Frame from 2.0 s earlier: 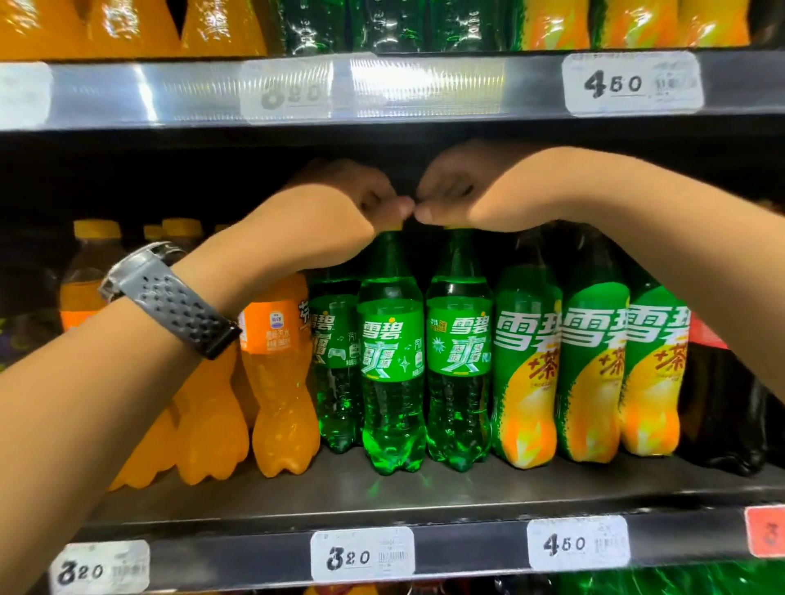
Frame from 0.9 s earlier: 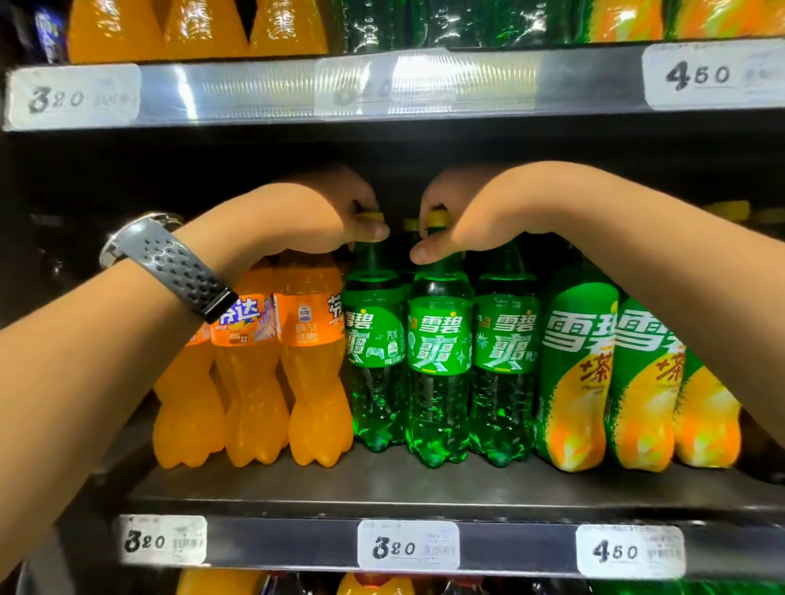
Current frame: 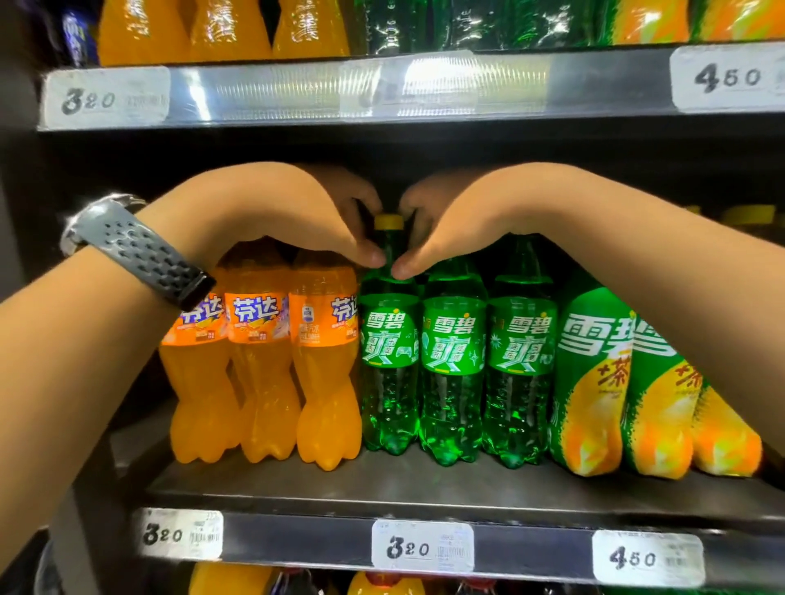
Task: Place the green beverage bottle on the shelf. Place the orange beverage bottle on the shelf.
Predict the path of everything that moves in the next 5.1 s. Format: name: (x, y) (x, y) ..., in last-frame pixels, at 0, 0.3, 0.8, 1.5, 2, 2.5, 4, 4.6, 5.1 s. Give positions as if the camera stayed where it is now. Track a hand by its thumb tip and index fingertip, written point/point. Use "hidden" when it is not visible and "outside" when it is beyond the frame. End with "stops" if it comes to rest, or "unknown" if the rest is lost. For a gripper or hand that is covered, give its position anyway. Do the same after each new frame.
orange Fanta bottle: (263, 346) (263, 346) (263, 346) (263, 346) (263, 346) (254, 340) (251, 336) (241, 334) (244, 335)
orange Fanta bottle: (198, 351) (198, 351) (198, 351) (198, 351) (198, 351) (198, 351) (188, 337) (181, 337) (171, 338)
left hand: (395, 265)/(375, 236) (365, 292)/(329, 245) (358, 300)/(350, 248) (408, 237)/(379, 247) (368, 210)/(363, 208) (289, 239)/(279, 201) (219, 268)/(216, 226) (224, 261)/(242, 216) (241, 257)/(265, 220)
right hand: (384, 274)/(410, 248) (355, 242)/(401, 237) (363, 238)/(395, 239) (424, 254)/(457, 246) (373, 224)/(393, 205) (313, 221)/(318, 228) (237, 262)/(248, 212) (240, 241)/(267, 189) (305, 252)/(323, 221)

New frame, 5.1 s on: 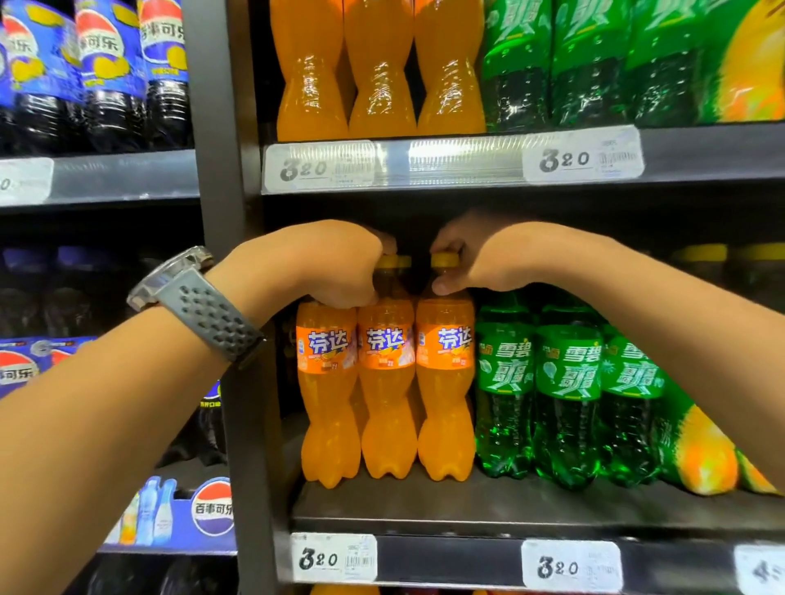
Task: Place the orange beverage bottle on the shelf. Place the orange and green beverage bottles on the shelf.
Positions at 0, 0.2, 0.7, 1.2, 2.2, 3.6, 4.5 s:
orange Fanta bottle: (310, 59) (310, 59) (310, 59) (314, 54) (312, 54) outside outside
orange Fanta bottle: (449, 55) (449, 55) (449, 55) (455, 58) (453, 58) (444, 55) (449, 80)
left hand: (379, 296)/(389, 260) (399, 304)/(408, 248) outside outside outside outside outside
right hand: (430, 289)/(434, 260) (424, 280)/(421, 224) outside outside outside outside outside

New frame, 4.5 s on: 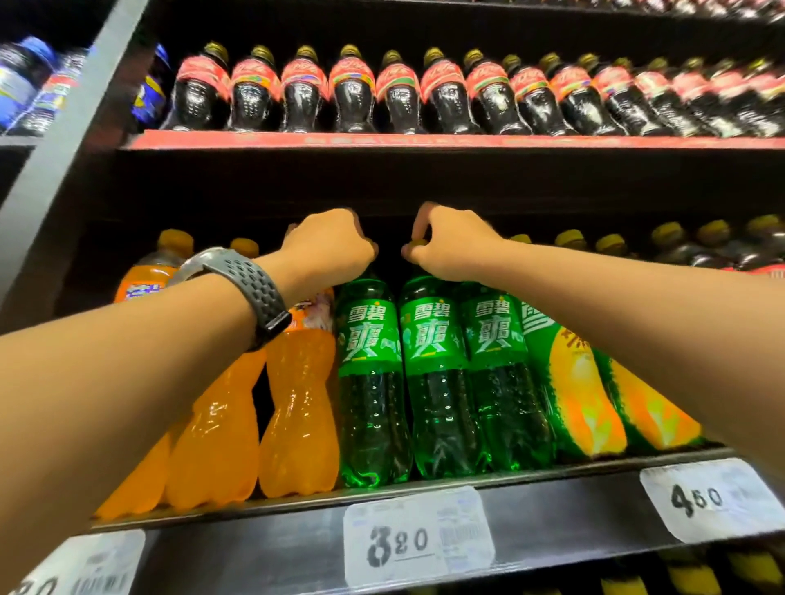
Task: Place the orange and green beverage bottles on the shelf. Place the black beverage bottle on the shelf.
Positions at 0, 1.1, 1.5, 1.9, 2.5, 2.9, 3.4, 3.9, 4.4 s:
green and yellow Sprite tea bottle: (570, 362) (570, 362) (570, 362) (576, 351) (574, 353) (597, 378) stops
green and yellow Sprite tea bottle: (644, 386) (644, 386) (644, 386) (646, 347) (638, 346) (637, 348) (627, 368) stops
black Coca-Cola bottle: hidden hidden hidden (742, 340) (742, 340) (742, 340) (711, 335) (692, 335) (711, 335)
left hand: (374, 247)/(361, 243) (454, 265)/(432, 230) (460, 249)/(439, 221) (548, 243)/(512, 225) (528, 245)/(505, 239) (606, 228)/(569, 214) (654, 245)/(623, 244) (646, 241)/(605, 227) (701, 234)/(661, 228)
right hand: (401, 247)/(417, 239) (461, 242)/(470, 245) (462, 232)/(470, 235) (558, 245)/(557, 232) (562, 245)/(555, 229) (639, 215)/(626, 211) (662, 234)/(660, 226) (712, 208)/(697, 201) (714, 231)/(700, 225)

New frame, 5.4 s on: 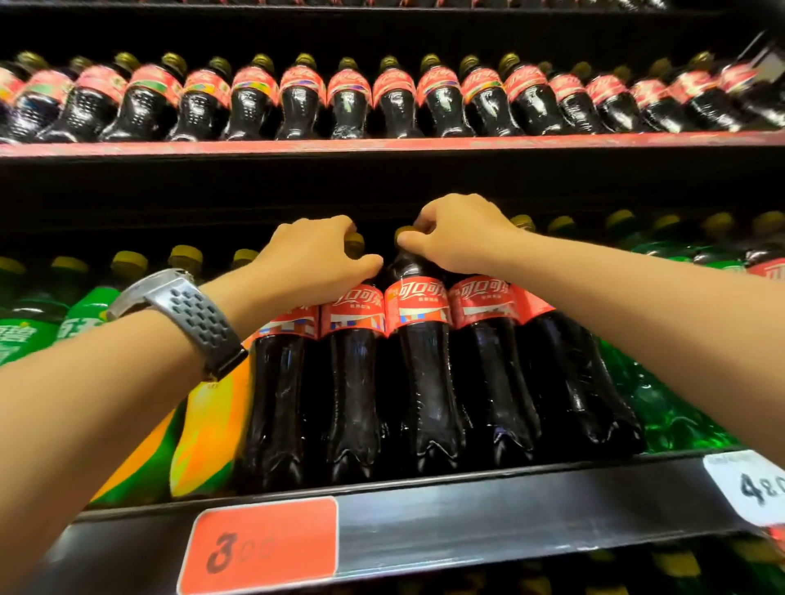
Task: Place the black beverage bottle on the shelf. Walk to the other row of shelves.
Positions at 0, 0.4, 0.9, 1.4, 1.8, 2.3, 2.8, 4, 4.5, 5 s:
black Coca-Cola bottle: (353, 358) (350, 324) (350, 324) (350, 324) (350, 324) (350, 324) (350, 324) hidden hidden hidden
left hand: (382, 257)/(354, 233) (451, 252)/(415, 206) (486, 248)/(471, 203) (610, 317)/(552, 226) (607, 321)/(551, 229) outside outside outside outside unknown
right hand: (396, 231)/(414, 232) (485, 215)/(493, 196) (536, 214)/(526, 231) (631, 230)/(633, 212) (693, 229)/(693, 220) outside outside outside outside unknown

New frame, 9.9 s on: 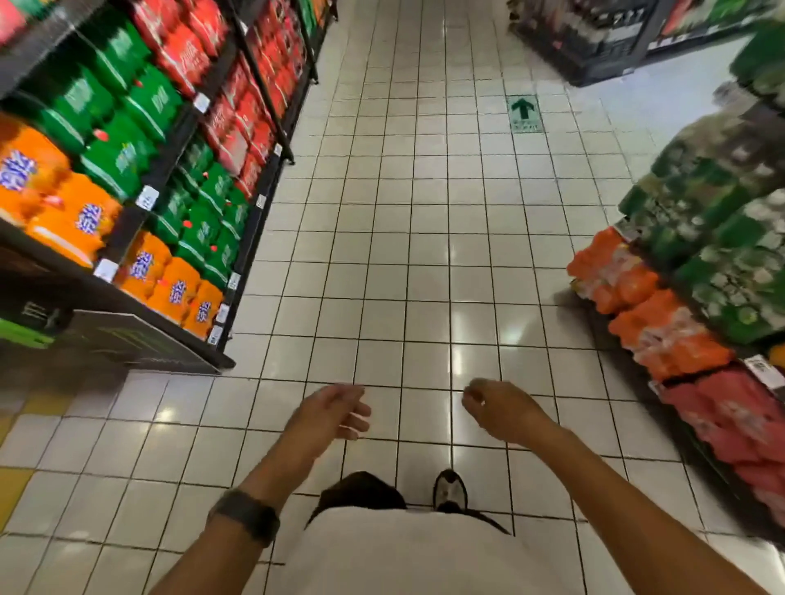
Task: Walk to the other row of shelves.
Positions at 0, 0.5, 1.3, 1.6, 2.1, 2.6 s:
left hand: (357, 393)/(365, 394) (286, 232)/(293, 239) (295, 73)/(299, 71) (259, 23)/(262, 21) outside outside
right hand: (465, 396)/(467, 403) (338, 199)/(335, 204) (334, 64)/(335, 71) outside outside outside

